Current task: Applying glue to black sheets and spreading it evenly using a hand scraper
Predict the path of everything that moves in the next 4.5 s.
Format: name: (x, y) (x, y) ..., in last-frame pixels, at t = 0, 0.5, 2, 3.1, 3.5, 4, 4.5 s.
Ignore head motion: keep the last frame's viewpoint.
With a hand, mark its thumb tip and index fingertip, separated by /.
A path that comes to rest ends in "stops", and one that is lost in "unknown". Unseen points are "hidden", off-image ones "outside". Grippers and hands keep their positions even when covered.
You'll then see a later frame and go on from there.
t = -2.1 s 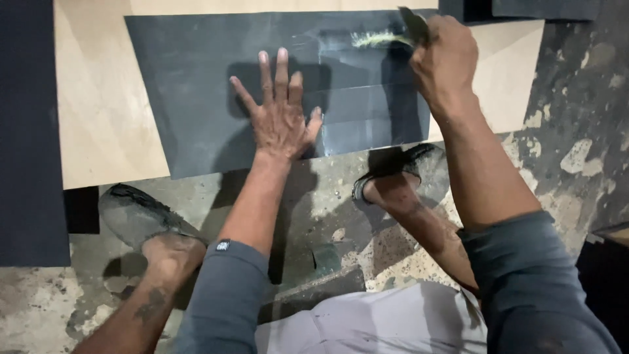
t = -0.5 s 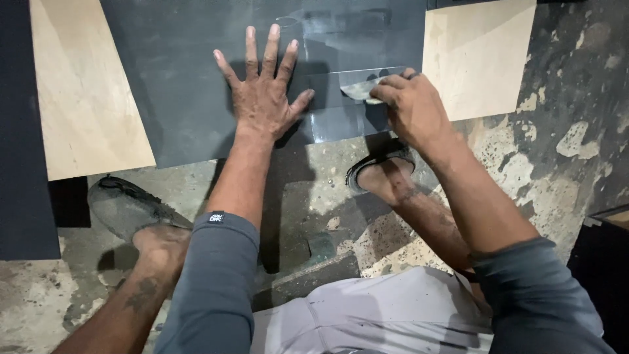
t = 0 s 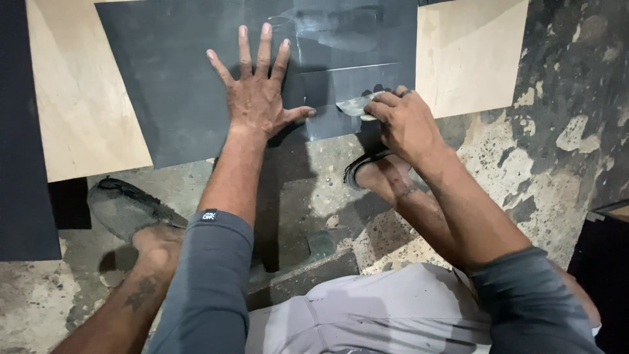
flat hand scraper: (356, 106) (356, 114) outside (272, 98) (282, 125) (287, 118) (276, 111)
left hand: (313, 111)/(289, 39) (308, 124)/(300, 60) (218, 95)/(185, 47) (227, 101)/(183, 48) (227, 100)/(183, 47) (261, 129)/(251, 88) (259, 130)/(249, 88)
right hand: (381, 117)/(364, 107) (370, 124)/(364, 116) outside (286, 104)/(283, 103) (299, 130)/(290, 128) (316, 126)/(296, 119) (297, 112)/(288, 119)

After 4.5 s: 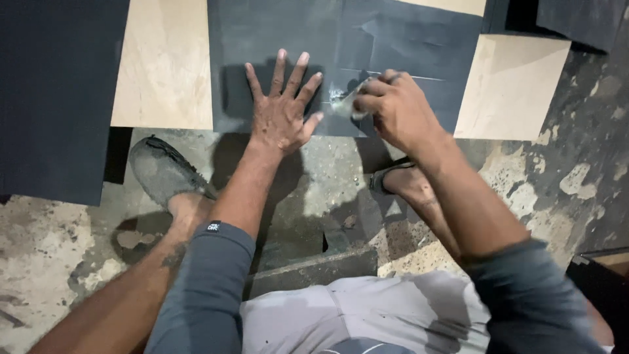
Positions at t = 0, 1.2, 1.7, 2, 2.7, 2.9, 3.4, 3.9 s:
flat hand scraper: (352, 100) (386, 87) (361, 88) (367, 94) (351, 93) (334, 97) (319, 92) (376, 102)
black sheet with slits: (336, 67) (322, 56) (310, 58) (304, 59) (296, 57) (296, 57) (301, 60) (309, 56)
left hand: (321, 117)/(322, 76) (298, 101)/(300, 62) (289, 100)/(290, 59) (283, 103)/(282, 62) (295, 116)/(272, 57) (292, 117)/(284, 65) (284, 114)/(281, 67) (287, 111)/(286, 65)
right hand: (372, 104)/(360, 110) (395, 106)/(386, 102) (368, 107)/(362, 109) (372, 108)/(361, 105) (352, 106)/(345, 116) (347, 104)/(338, 103) (327, 110)/(330, 109) (386, 120)/(382, 124)

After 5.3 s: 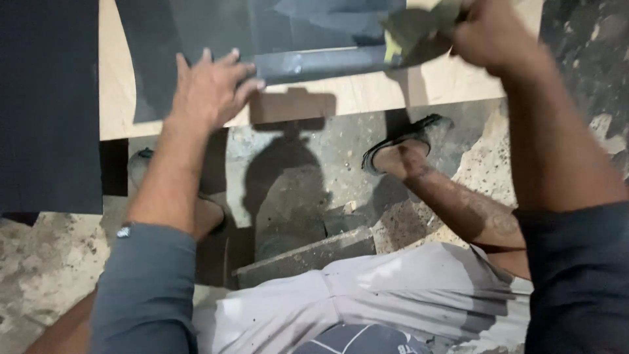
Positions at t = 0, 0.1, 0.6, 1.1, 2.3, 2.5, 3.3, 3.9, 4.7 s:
flat hand scraper: (418, 34) (414, 22) (412, 12) (410, 4) (382, 36) (382, 44) (383, 84) (382, 105) (380, 72)
black sheet with slits: (270, 34) (272, 26) (271, 22) (278, 37) (262, 36) (262, 36) (270, 41) stops
left hand: (262, 84)/(255, 66) (258, 64)/(255, 56) (272, 43)/(251, 56) (300, 111)/(287, 66) (259, 96)/(220, 46) (260, 94)/(219, 43) (249, 105)/(221, 57) (243, 104)/(215, 54) (243, 105)/(216, 55)
right hand: (445, 37)/(426, 24) (448, 6)/(437, 11) unknown

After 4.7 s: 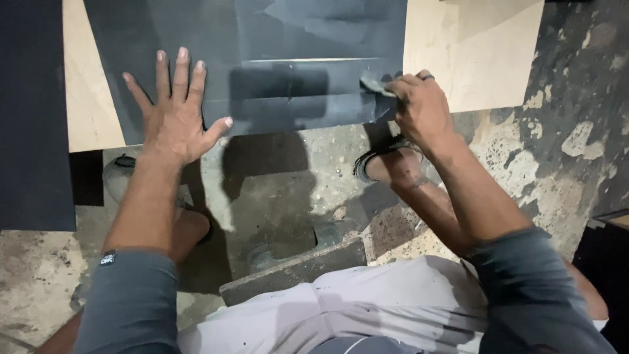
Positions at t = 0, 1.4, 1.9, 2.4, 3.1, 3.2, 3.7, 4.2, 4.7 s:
flat hand scraper: (378, 87) (381, 128) (394, 65) outside (249, 12) (250, 21) (249, 51) (253, 76) (264, 109)
left hand: (231, 121)/(201, 64) (233, 110)/(198, 56) (275, 115)/(243, 63) (237, 104)/(193, 50) (240, 102)/(190, 49) (240, 102)/(189, 49) (250, 109)/(226, 55) (251, 109)/(235, 63) (240, 99)/(234, 61)
right hand: (388, 91)/(380, 86) (389, 150)/(381, 127) (416, 69)/(411, 66) outside (264, 6)/(263, 15) (265, 20)/(263, 29) (270, 49)/(261, 51) (280, 79)/(264, 78) (274, 121)/(268, 113)

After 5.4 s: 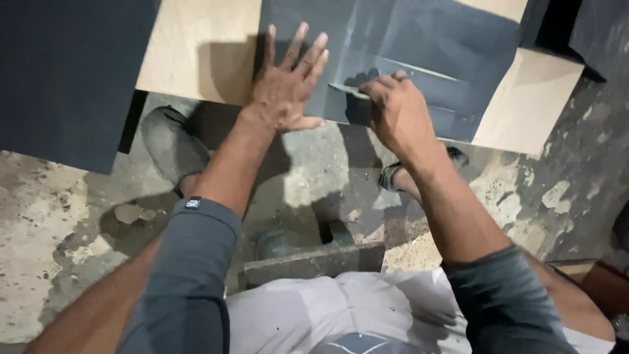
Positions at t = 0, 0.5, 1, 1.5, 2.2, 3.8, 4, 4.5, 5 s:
flat hand scraper: (350, 90) (350, 110) (356, 132) (371, 32) outside (269, 27) (267, 44) (262, 88) (263, 102)
left hand: (323, 125)/(328, 51) (318, 128)/(329, 48) (317, 127)/(328, 48) (323, 112)/(311, 44) (317, 106)/(303, 42) (309, 120)/(321, 90) (310, 132)/(318, 99) (301, 146)/(312, 119) (256, 152)/(259, 136)
right hand: (371, 97)/(359, 92) (360, 116)/(352, 115) (372, 142)/(361, 136) (402, 40)/(412, 57) outside (301, 31)/(290, 31) (295, 62)/(283, 49) (281, 109)/(276, 90) (295, 120)/(279, 114)

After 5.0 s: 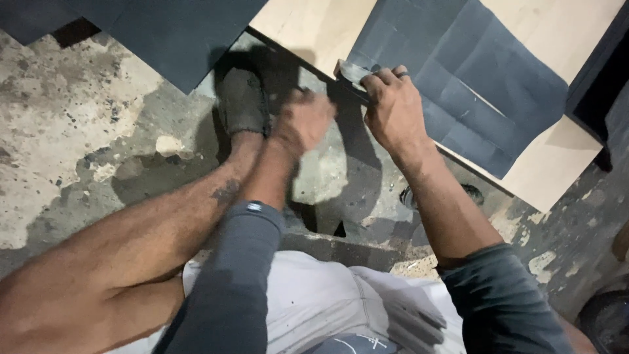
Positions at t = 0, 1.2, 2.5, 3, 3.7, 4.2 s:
flat hand scraper: (355, 75) outside (406, 63) (394, 86) (490, 42) outside
left hand: (316, 125)/(322, 112) (332, 85)/(352, 50) (339, 83)/(354, 43) (344, 86)/(355, 41) (347, 87)/(358, 40) (344, 86)/(355, 44)
right hand: (377, 100)/(364, 90) outside (417, 77)/(413, 65) (402, 100)/(397, 92) (496, 57)/(498, 58) (513, 7)/outside

